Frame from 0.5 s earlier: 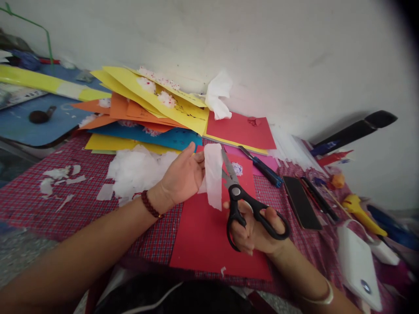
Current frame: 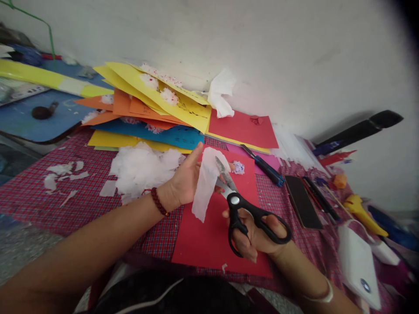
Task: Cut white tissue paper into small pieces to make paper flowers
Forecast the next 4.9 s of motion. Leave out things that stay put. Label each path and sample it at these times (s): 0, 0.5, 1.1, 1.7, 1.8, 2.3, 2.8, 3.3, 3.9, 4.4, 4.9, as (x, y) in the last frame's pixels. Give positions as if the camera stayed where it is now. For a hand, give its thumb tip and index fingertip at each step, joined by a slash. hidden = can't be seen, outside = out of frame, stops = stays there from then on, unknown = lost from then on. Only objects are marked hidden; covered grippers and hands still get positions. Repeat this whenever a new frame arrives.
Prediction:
black-handled scissors: (241, 204) (245, 195) (245, 195) (245, 194) (245, 194) (245, 194) (244, 193) (253, 184) (263, 181) (269, 186) (280, 196)
white tissue paper strip: (208, 177) (216, 170) (217, 171) (216, 172) (217, 174) (222, 174) (223, 174) (211, 168) (201, 175) (210, 177) (217, 187)
left hand: (205, 138)/(227, 167) (197, 132)/(216, 157) (211, 141)/(215, 150) (217, 153)/(214, 153) (215, 152)/(212, 153) (221, 162)/(217, 165) (219, 165)/(216, 167) (209, 155)/(207, 154) (209, 157)/(206, 157) (221, 166)/(219, 163) (212, 145)/(219, 154)
right hand: (269, 213)/(224, 217) (273, 206)/(234, 210) (271, 205)/(230, 207) (271, 205)/(232, 208) (271, 205)/(233, 208) (272, 205)/(232, 204) (259, 203)/(236, 203) (255, 202)/(248, 181) (265, 193)/(263, 177) (250, 181)/(243, 172) (208, 170)/(212, 171)

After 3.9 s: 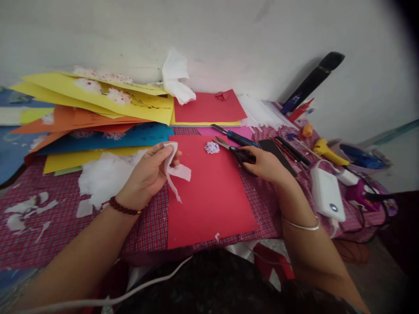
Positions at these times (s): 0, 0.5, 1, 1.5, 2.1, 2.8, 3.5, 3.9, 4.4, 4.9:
black-handled scissors: (237, 153) (239, 155) (243, 160) (243, 160) (237, 155) (227, 170) (194, 198) (166, 211) (136, 207) (137, 201)
white tissue paper strip: (172, 166) (176, 165) (184, 171) (193, 163) (186, 167) (161, 147) (130, 182) (115, 207) (86, 203) (81, 205)
left hand: (174, 147)/(171, 148) (183, 151)/(182, 149) (164, 133)/(177, 140) (199, 163)/(199, 167) (188, 177)/(194, 163) (168, 140)/(172, 142) (142, 171)/(144, 174) (129, 191)/(129, 198) (102, 190)/(102, 192) (86, 196)/(91, 200)
right hand: (242, 163)/(238, 149) (212, 156)/(209, 150) (166, 159)/(175, 159) (184, 144)/(185, 145) (246, 167)/(247, 153) (225, 183)/(216, 159) (195, 221)/(183, 190) (171, 235)/(162, 203) (131, 233)/(137, 211) (134, 218)/(145, 208)

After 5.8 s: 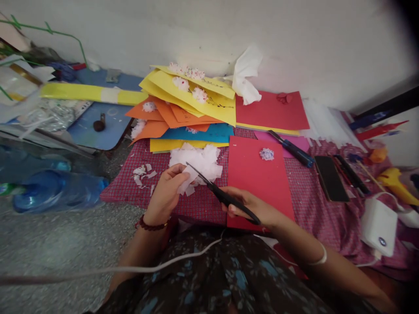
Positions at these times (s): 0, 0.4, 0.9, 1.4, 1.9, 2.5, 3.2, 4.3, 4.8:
black-handled scissors: (221, 194) (222, 193) (223, 199) (223, 196) (221, 193) (305, 182) (309, 183) stops
white tissue paper strip: (186, 178) (184, 177) (179, 175) (189, 179) (190, 178) (177, 179) (219, 211) (204, 210) (220, 173)
left hand: (193, 175)/(187, 174) (189, 171)/(185, 170) (177, 162)/(181, 165) (184, 157)/(195, 166) (194, 162)/(196, 169) (188, 165)/(180, 167) (238, 196)/(224, 189) (218, 195)/(209, 196) (221, 172)/(215, 176)
right hand: (226, 210)/(213, 198) (224, 204)/(216, 197) (230, 216)/(216, 200) (228, 212)/(215, 197) (226, 209)/(216, 196) (303, 194)/(310, 180) (251, 199)/(242, 190) (235, 188)/(237, 195) (223, 174)/(225, 177)

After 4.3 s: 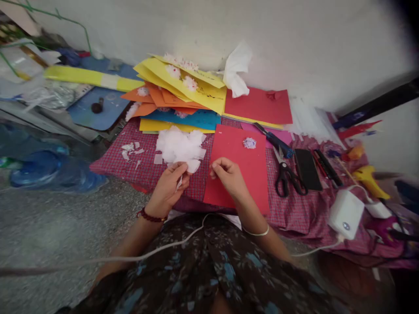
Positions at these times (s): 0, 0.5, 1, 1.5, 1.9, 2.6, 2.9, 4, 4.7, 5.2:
white tissue paper strip: (180, 179) (199, 150) (198, 153) (202, 153) (203, 154) hidden hidden hidden hidden hidden
left hand: (193, 166)/(187, 169) (199, 147)/(194, 152) (185, 143)/(189, 145) (199, 154)/(196, 141) (199, 160)/(203, 158) (172, 150)/(168, 150) (173, 152)/(175, 150) (196, 136)/(199, 129) (200, 141)/(197, 139) (199, 136)/(195, 136)
right hand: (211, 163)/(214, 171) (202, 152)/(204, 155) (207, 154)/(206, 153) (203, 154)/(207, 160) (204, 147)/(207, 160) (205, 167)/(208, 171) (206, 162)/(204, 161) (199, 141)/(204, 143) (197, 142)/(202, 143) (203, 139)/(204, 141)

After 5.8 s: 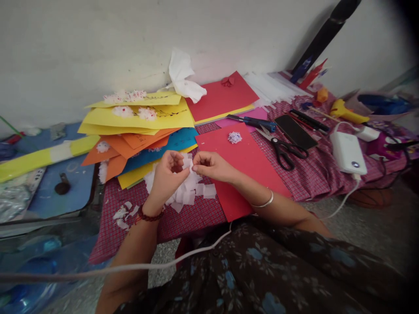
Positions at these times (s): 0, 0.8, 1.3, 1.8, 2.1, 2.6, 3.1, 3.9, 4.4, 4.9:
left hand: (190, 169)/(182, 161) (193, 167)/(188, 169) (194, 170)/(194, 172) (192, 165)/(192, 170) (174, 164)/(172, 166) (167, 170)/(168, 168) (124, 180)/(124, 182) (173, 168)/(167, 160) (183, 158)/(177, 156) (169, 159)/(169, 157)
right hand: (189, 171)/(196, 169) (190, 169)/(197, 169) (188, 171)/(197, 170) (193, 167)/(193, 173) (201, 156)/(204, 164) (201, 163)/(195, 166) (197, 168)/(190, 169) (189, 173)/(181, 166) (194, 155)/(198, 157) (194, 162)/(191, 157)

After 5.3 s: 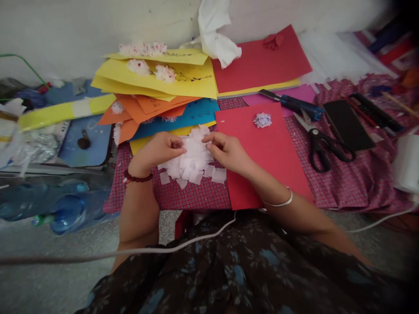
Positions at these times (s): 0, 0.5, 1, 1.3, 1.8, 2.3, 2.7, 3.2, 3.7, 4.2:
left hand: (188, 152)/(176, 158) (186, 147)/(176, 150) (183, 141)/(183, 140) (193, 140)/(189, 149) (194, 135)/(186, 144) (197, 133)/(194, 144) (204, 146)/(199, 141) (201, 143)/(196, 142) (197, 140)/(194, 142) (179, 133)/(179, 136)
right hand: (207, 146)/(203, 145) (191, 165)/(187, 164) (189, 157)/(192, 158) (198, 139)/(206, 142) (202, 143)/(204, 144) (200, 145)/(203, 147) (202, 137)/(206, 141) (204, 134)/(206, 140) (208, 134)/(209, 140) (198, 161)/(194, 161)

